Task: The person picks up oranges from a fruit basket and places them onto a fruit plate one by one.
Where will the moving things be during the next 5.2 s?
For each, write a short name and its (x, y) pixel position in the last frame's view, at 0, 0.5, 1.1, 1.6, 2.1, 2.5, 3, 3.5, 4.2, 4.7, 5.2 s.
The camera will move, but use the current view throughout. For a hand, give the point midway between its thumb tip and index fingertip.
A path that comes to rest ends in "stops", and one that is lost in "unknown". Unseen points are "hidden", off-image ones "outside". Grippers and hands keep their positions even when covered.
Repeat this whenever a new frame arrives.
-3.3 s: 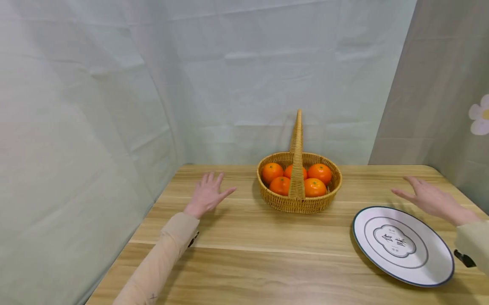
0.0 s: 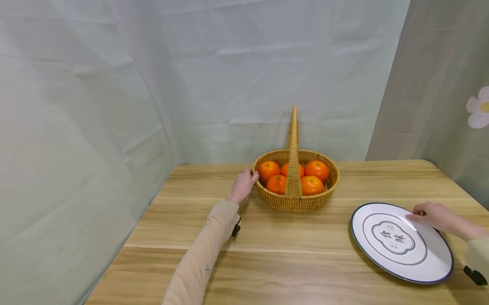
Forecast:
white plate with blue rim: (401, 243) (401, 243) (393, 243) (390, 243) (388, 243) (385, 244) (380, 244) (374, 244) (367, 244) (361, 244) (356, 244)
right hand: (402, 219) (402, 220) (397, 220) (394, 220) (392, 220) (389, 221) (384, 221) (378, 221) (371, 221) (366, 222) (362, 222)

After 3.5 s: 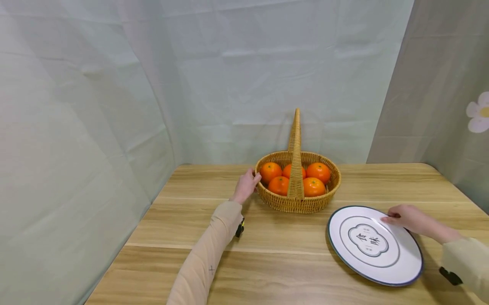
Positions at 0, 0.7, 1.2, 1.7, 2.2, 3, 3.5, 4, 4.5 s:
white plate with blue rim: (374, 246) (368, 245) (362, 245) (357, 245) (352, 246) (347, 246) (343, 247) (340, 249) (336, 249)
right hand: (378, 223) (372, 223) (367, 223) (363, 223) (359, 224) (354, 223) (350, 224) (347, 226) (343, 226)

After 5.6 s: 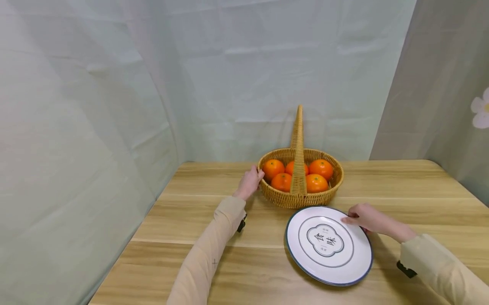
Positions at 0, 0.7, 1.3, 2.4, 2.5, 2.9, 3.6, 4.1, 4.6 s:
white plate with blue rim: (329, 246) (325, 246) (320, 246) (312, 246) stops
right hand: (339, 224) (335, 225) (332, 225) (325, 225) stops

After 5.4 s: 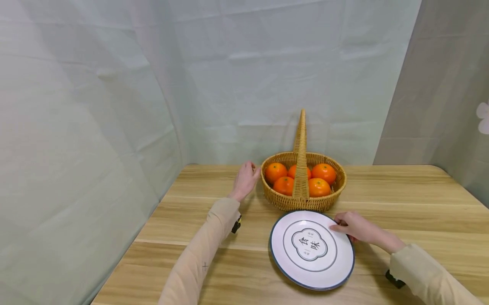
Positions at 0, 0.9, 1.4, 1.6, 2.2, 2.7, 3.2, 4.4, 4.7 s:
left hand: (250, 169) (261, 167) (268, 168) (271, 170) (276, 175) (278, 179) (280, 182) (283, 185) (284, 185)

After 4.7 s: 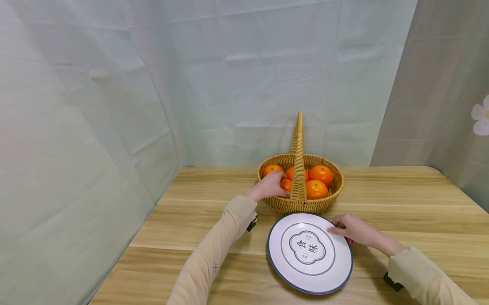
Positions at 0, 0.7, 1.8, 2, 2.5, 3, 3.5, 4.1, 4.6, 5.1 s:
orange: (283, 187) (283, 184) (274, 171) (271, 170) (264, 171) (259, 173) (261, 178) (268, 187) (274, 194) (279, 199)
left hand: (282, 187) (280, 183) (268, 168) (265, 166) (257, 166) (254, 169) (255, 174) (262, 184) (268, 190) (273, 195)

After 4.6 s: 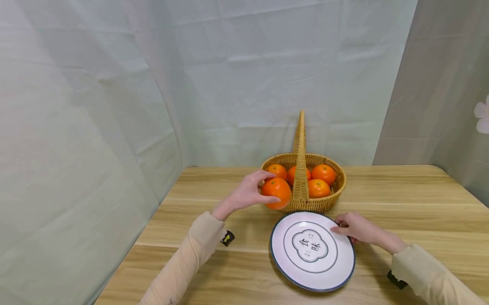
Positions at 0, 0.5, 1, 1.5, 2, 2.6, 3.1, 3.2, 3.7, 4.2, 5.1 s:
orange: (276, 193) (281, 197) (282, 201) (287, 206) (297, 215) (306, 218) (312, 222) (313, 222) (318, 223) (320, 223) (323, 223)
left hand: (270, 189) (275, 194) (276, 198) (282, 204) (292, 211) (301, 216) (308, 220) (309, 221) (315, 221) (317, 222) (319, 224)

